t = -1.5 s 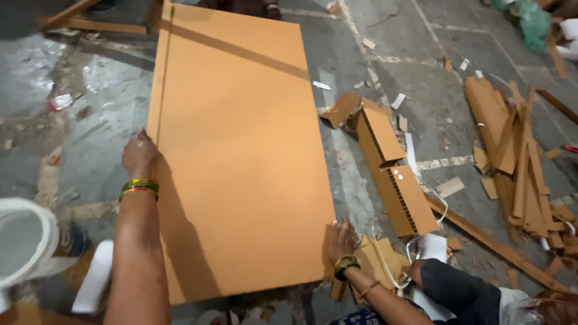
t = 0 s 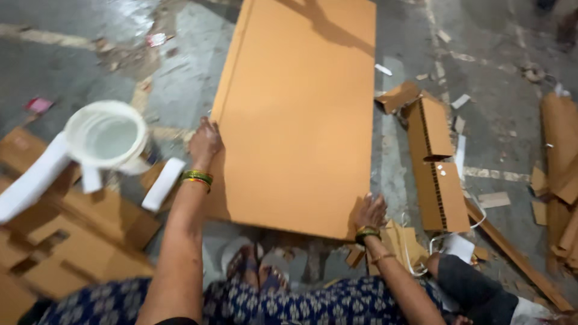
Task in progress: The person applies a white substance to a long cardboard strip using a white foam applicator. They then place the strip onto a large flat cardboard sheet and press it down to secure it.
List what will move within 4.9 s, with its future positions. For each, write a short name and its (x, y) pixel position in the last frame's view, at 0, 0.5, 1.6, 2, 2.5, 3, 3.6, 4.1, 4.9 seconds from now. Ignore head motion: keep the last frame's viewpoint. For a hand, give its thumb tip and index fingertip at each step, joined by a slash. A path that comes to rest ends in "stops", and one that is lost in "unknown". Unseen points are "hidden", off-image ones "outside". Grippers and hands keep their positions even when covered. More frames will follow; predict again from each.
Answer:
left hand: (214, 122)/(204, 120) (198, 175)/(183, 161) (205, 127)/(186, 114) (189, 195)/(169, 179) (195, 173)/(177, 152) (215, 98)/(198, 78) (227, 193)/(209, 160) (196, 187)/(188, 163) (231, 82)/(214, 63)
right hand: (368, 193)/(380, 193) (380, 190)/(392, 195) (369, 200)/(380, 199) (364, 203)/(380, 202) (365, 207)/(379, 204) (368, 210)/(377, 207) (366, 208)/(380, 206) (366, 211)/(382, 206) (367, 211)/(377, 208)

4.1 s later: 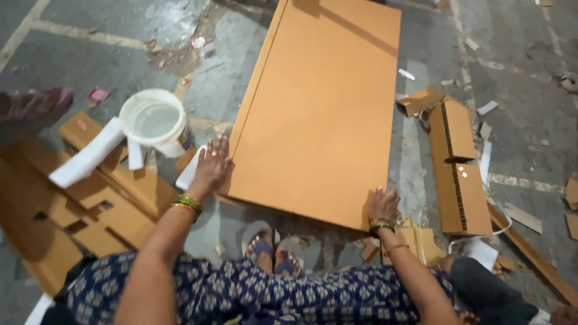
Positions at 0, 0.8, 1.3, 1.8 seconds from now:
left hand: (230, 158)/(224, 136) (261, 77)/(248, 62) (244, 140)/(232, 119) (282, 195)/(285, 168)

